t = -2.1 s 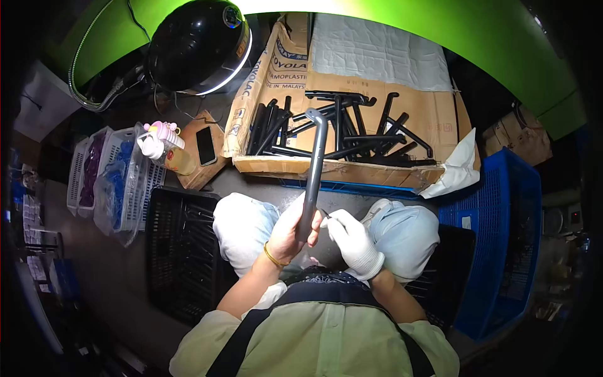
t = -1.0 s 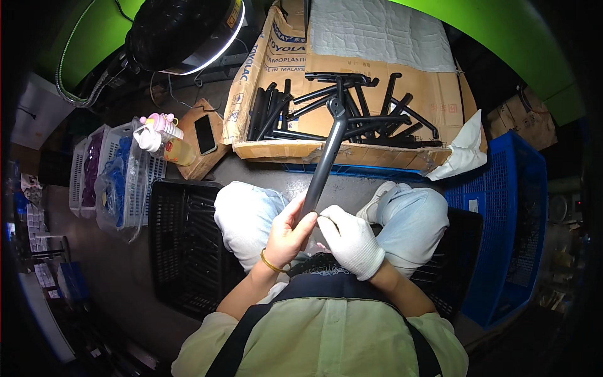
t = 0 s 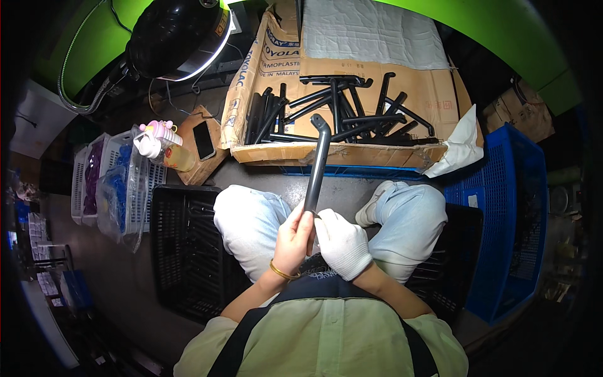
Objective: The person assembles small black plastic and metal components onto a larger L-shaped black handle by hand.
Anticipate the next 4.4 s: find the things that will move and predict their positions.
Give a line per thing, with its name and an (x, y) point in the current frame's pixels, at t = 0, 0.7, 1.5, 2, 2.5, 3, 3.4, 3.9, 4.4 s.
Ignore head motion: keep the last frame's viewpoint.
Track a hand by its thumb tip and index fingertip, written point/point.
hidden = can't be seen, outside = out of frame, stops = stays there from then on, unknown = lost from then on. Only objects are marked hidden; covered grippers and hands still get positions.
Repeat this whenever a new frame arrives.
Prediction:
black L-shaped handle: (317, 176) (326, 181) (311, 173) (312, 175) (311, 175) (303, 175) (302, 174) (304, 164) (294, 215)
small black trimming knife: hidden (334, 204) (311, 234) (309, 235) (311, 233) hidden hidden hidden hidden
left hand: (309, 216)/(314, 201) (304, 200)/(321, 190) (299, 198)/(308, 182) (300, 200)/(309, 185) (299, 201)/(308, 187) (297, 196)/(306, 187) (302, 201)/(311, 184) (315, 207)/(315, 186) (280, 164)/(285, 157)
right hand: (320, 230)/(322, 224) (321, 204)/(321, 208) (313, 243)/(315, 242) (313, 245)/(315, 242) (312, 246)/(313, 242) (317, 233)/(317, 232) (308, 224)/(313, 224) (315, 219)/(318, 218) (308, 258)/(315, 247)

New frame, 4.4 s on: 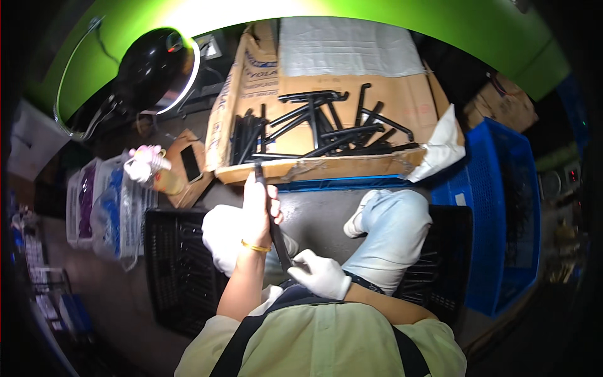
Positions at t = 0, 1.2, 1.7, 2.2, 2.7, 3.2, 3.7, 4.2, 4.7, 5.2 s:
black L-shaped handle: (274, 229) (300, 232) (301, 234) (290, 234) (283, 225) (281, 230) (280, 229) (277, 224) stops
small black trimming knife: hidden (305, 233) (306, 236) (304, 230) (302, 223) (291, 232) (291, 231) (297, 232) (287, 235) (311, 225)
left hand: (257, 182)/(262, 175) (301, 235)/(307, 230) (302, 238)/(305, 233) (287, 233)/(296, 228) (278, 226)/(281, 220) (283, 236)/(276, 227) (287, 235)/(276, 226) (274, 235)/(269, 224) (282, 239)/(271, 225) (278, 253)/(273, 237)
right hand: (292, 270)/(298, 259) (314, 247)/(314, 240) (314, 248)/(312, 242) (348, 209)/(346, 213) (303, 231)/(302, 227) (295, 243)/(295, 242) (296, 242)/(297, 241) (300, 238)/(297, 241) (292, 241)/(291, 245) (312, 230)/(311, 241)

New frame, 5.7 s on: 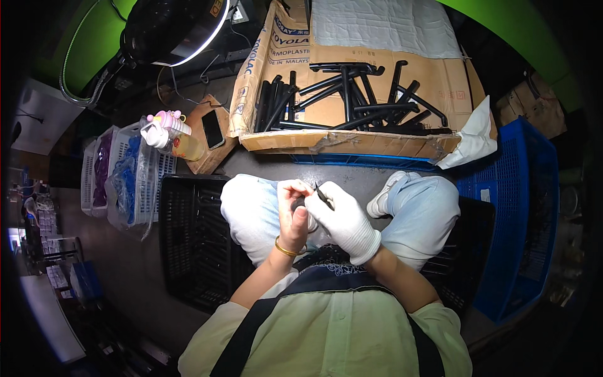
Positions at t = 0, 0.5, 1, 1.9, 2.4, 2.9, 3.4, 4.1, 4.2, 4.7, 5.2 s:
black L-shaped handle: (300, 204) (314, 207) (318, 207) (310, 213) (325, 192) (501, 191) hidden hidden hidden hidden hidden
black L-shaped handle: (372, 117) (372, 117) (372, 117) (372, 117) (372, 117) (372, 117) (372, 117) (372, 118) (371, 118) (346, 104) (337, 151)
small black trimming knife: (323, 197) (344, 198) hidden hidden hidden hidden hidden (404, 134) (397, 132) (383, 146) (336, 206)
left hand: (302, 212)/(301, 188) (270, 186)/(299, 185) (280, 179)/(302, 178) (259, 170)/(284, 169) (316, 198)/(338, 200) (309, 194)/(323, 192) (352, 189)/(360, 192) (342, 132)/(335, 126) (343, 135)/(335, 128) (339, 118)/(350, 124) (326, 168)/(342, 160)
right hand: (307, 202)/(313, 202) (330, 200)/(335, 190) (330, 230)/(338, 221) (321, 246)/(331, 234) (326, 235)/(334, 228) (483, 200)/(476, 197) (423, 242)/(423, 247) (403, 139)/(396, 141) (397, 139)/(391, 140) (385, 153)/(378, 159) (341, 214)/(338, 217)

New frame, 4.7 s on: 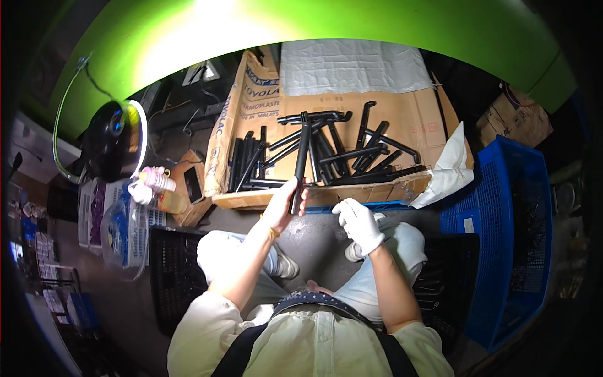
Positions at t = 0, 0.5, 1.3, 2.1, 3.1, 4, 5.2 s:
black L-shaped handle: (301, 162) (289, 213) (290, 221) (288, 223) (287, 224) (294, 228) (300, 262)
small black trimming knife: (339, 200) (290, 264) (287, 272) hidden (295, 271) (296, 273) (320, 245)
left hand: (295, 178)/(308, 181) (276, 231)/(295, 221) (278, 243)/(294, 231) (278, 241)/(296, 234) (280, 245)/(290, 228) (287, 251)/(290, 230) (299, 265)/(307, 259)
right hand: (341, 207)/(335, 214) (294, 272)/(294, 274) (288, 278)/(286, 277) (291, 275)/(294, 272) (297, 282)/(297, 279) (297, 278)/(295, 287) (317, 257)/(311, 260)

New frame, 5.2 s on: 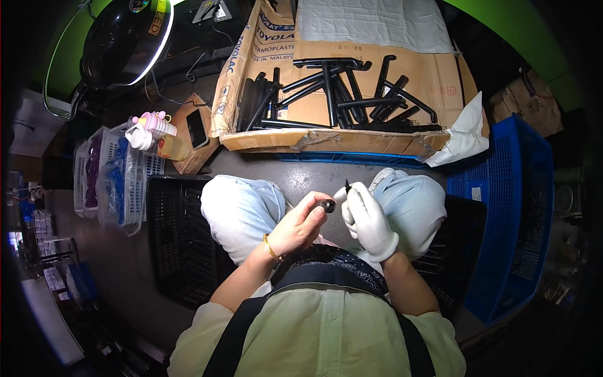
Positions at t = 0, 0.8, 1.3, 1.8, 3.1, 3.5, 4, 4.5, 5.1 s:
black L-shaped handle: (322, 206) (324, 207) (302, 211) (303, 199) (296, 207) (296, 213) (306, 209) (402, 203) (195, 221)
small black trimming knife: (348, 188) (330, 211) (366, 183) (334, 191) (315, 197) hidden hidden hidden (345, 207)
left hand: (323, 210)/(330, 204) (325, 210)/(327, 212) (313, 204)/(318, 203) (297, 204)/(314, 204) (290, 214)/(300, 214) (248, 168)/(281, 177) (267, 166)/(302, 171) (358, 208)/(368, 201) (205, 219)/(201, 216)
right hand: (344, 201)/(337, 204) (334, 221)/(335, 220) (361, 192)/(358, 192) (326, 212)/(324, 205) (309, 198)/(309, 200) (308, 250)/(325, 245) (311, 250)/(331, 249) (389, 232)/(387, 234) (339, 213)/(335, 219)

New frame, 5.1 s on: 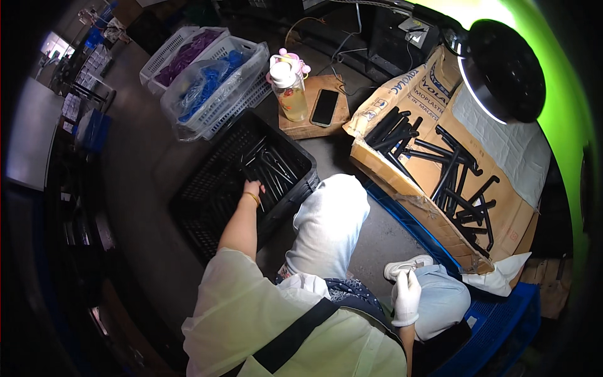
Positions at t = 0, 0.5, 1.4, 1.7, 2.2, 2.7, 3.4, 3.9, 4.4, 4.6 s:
black L-shaped handle: (446, 176) (446, 176) (445, 146) (455, 195) (452, 226) (452, 231) (438, 223) (427, 227) (432, 234) (433, 235)
small black trimming knife: (409, 272) (435, 249) (432, 242) (431, 239) (412, 256) (409, 260) (407, 265) (405, 269) (393, 271) (391, 272)
left hand: (261, 181)/(258, 176) (329, 108)/(326, 97) (442, 152)/(435, 155) (441, 191)/(447, 198) (433, 228)/(440, 228) (434, 235)/(440, 225) (426, 228)/(428, 233) (415, 217)/(427, 219) (423, 225)/(430, 228) (423, 228)/(429, 229)
right hand: (401, 274)/(394, 276) (428, 252)/(428, 249) (416, 239)/(415, 240) (432, 245)/(422, 247) (405, 270)/(406, 266) (405, 274)/(401, 271) (398, 269)/(409, 270) (405, 279)/(401, 279) (389, 284)/(390, 277) (388, 284)/(388, 277)

